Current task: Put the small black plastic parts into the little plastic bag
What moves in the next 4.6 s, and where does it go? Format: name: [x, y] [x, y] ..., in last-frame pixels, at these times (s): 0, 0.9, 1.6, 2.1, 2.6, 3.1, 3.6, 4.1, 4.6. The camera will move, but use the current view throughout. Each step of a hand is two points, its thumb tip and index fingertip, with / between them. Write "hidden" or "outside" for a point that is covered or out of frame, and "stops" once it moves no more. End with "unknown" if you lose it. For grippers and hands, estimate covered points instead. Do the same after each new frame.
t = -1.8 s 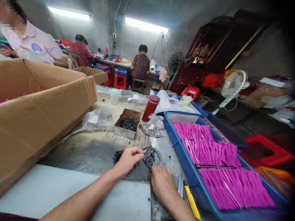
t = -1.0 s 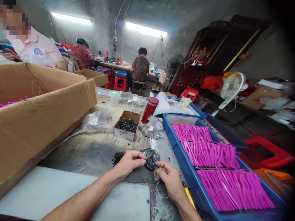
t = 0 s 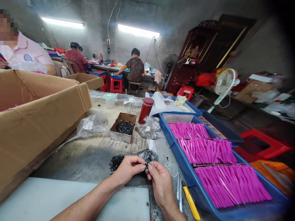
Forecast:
little plastic bag of dark parts: [148, 157] [148, 157] [148, 157] [148, 157] [146, 160] [148, 166] stops
small black plastic part: [147, 165] [148, 168] [147, 168] [147, 166] [125, 125] hidden hidden hidden hidden
small black plastic part: hidden hidden hidden hidden hidden hidden hidden [125, 153] [138, 160]
left hand: [147, 167]/[147, 168] [148, 169]/[148, 171] [146, 169]/[149, 173] [145, 168]/[147, 172] [124, 127]/[125, 127] [119, 155]/[123, 157] [120, 160]/[122, 161] [122, 156]/[126, 153] [138, 161]/[138, 160]
right hand: [149, 164]/[148, 169] [151, 165]/[150, 171] [150, 167]/[149, 174] [150, 165]/[148, 172] [152, 164]/[149, 167] [154, 171]/[151, 176] [153, 169]/[150, 174] [155, 169]/[147, 169] [156, 169]/[149, 169]

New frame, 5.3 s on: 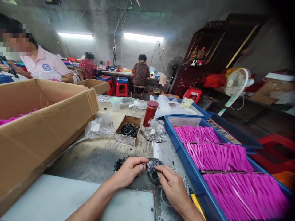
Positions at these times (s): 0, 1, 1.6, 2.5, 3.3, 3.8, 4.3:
small black plastic part: [147, 162] [149, 169] [149, 170] [149, 172] [148, 171] [125, 121] hidden
left hand: [147, 167]/[150, 163] [149, 173]/[149, 166] [150, 175]/[150, 169] [148, 178]/[152, 168] [147, 177]/[151, 165] [123, 126]/[126, 119] [127, 153]/[131, 155]
right hand: [160, 172]/[153, 171] [152, 174]/[149, 170] [151, 175]/[149, 173] [152, 178]/[150, 176] [153, 178]/[149, 172] [161, 175]/[155, 178] [158, 174]/[155, 176]

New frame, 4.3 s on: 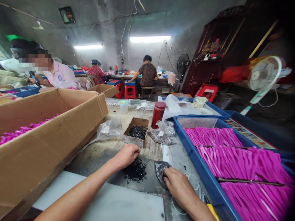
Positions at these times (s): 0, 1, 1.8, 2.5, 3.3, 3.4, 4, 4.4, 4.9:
small black plastic part: hidden [144, 161] [156, 170] [159, 175] [159, 179] [159, 179] [160, 180] [159, 180] [133, 128]
left hand: [136, 154]/[139, 157] [144, 161]/[143, 162] [157, 175]/[158, 174] [159, 177]/[157, 177] [161, 180]/[159, 181] [161, 181]/[159, 182] [163, 183]/[159, 186] [162, 184]/[159, 186] [132, 131]/[133, 132]
right hand: [168, 177]/[164, 179] [167, 174]/[165, 178] [168, 176]/[163, 173] [163, 179]/[159, 172] [161, 180]/[159, 174] [162, 181]/[159, 175] [160, 180]/[161, 172] [161, 179]/[161, 173] [173, 178]/[170, 180]

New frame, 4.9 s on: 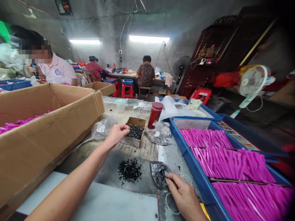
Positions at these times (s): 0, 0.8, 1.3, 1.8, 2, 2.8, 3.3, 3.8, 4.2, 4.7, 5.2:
small black plastic part: hidden hidden [140, 158] [149, 172] [149, 172] [147, 171] [150, 173] [155, 176] stops
left hand: [129, 131]/[129, 132] [134, 151]/[136, 153] [137, 159]/[139, 163] [145, 175]/[150, 177] [147, 173]/[151, 178] [145, 175]/[147, 174] [150, 175]/[150, 175] [155, 178]/[153, 178] [153, 175]/[154, 177] [151, 175]/[156, 180] [150, 176]/[152, 184]
right hand: [168, 179]/[164, 180] [168, 177]/[164, 180] [165, 174]/[160, 177] [163, 175]/[160, 176] [164, 175]/[160, 177] [165, 176]/[158, 176] [164, 173]/[162, 176] [159, 174]/[158, 181] stops

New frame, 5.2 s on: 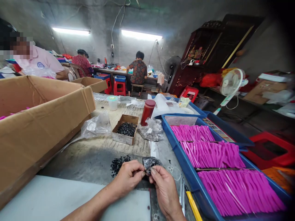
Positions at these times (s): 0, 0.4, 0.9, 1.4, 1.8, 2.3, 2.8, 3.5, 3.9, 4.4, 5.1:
small black plastic part: [147, 171] [148, 171] [148, 172] [148, 173] [148, 174] [148, 173] [147, 173] [123, 125] hidden hidden hidden
left hand: [142, 172]/[144, 179] [147, 172]/[147, 176] [147, 172]/[148, 175] [146, 172]/[150, 176] [146, 173]/[150, 177] [145, 173]/[149, 177] [145, 173]/[149, 176] [122, 127]/[124, 126] [124, 153]/[127, 155] [127, 155]/[129, 159] [129, 152]/[128, 152]
right hand: [151, 169]/[151, 175] [151, 169]/[150, 175] [151, 169]/[151, 176] [152, 170]/[151, 178] [153, 171]/[152, 177] [150, 171]/[152, 181] [149, 171]/[150, 181] [156, 172]/[152, 174] stops

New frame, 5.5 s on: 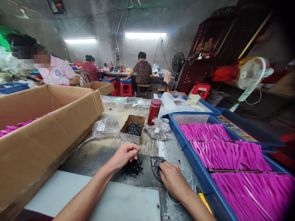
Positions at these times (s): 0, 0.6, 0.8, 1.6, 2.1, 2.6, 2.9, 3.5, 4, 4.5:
small black plastic part: [139, 150] [146, 151] [146, 153] [153, 165] [156, 167] [157, 168] [157, 167] stops
left hand: [140, 151]/[140, 152] [148, 153]/[146, 156] [148, 155]/[146, 159] [153, 167]/[153, 168] [155, 167]/[155, 168] [154, 168]/[156, 172] [156, 168]/[155, 171] [157, 167]/[154, 168] stops
right hand: [163, 170]/[159, 172] [164, 168]/[160, 172] [164, 169]/[159, 170] [160, 169]/[160, 171] [159, 167]/[159, 170] stops

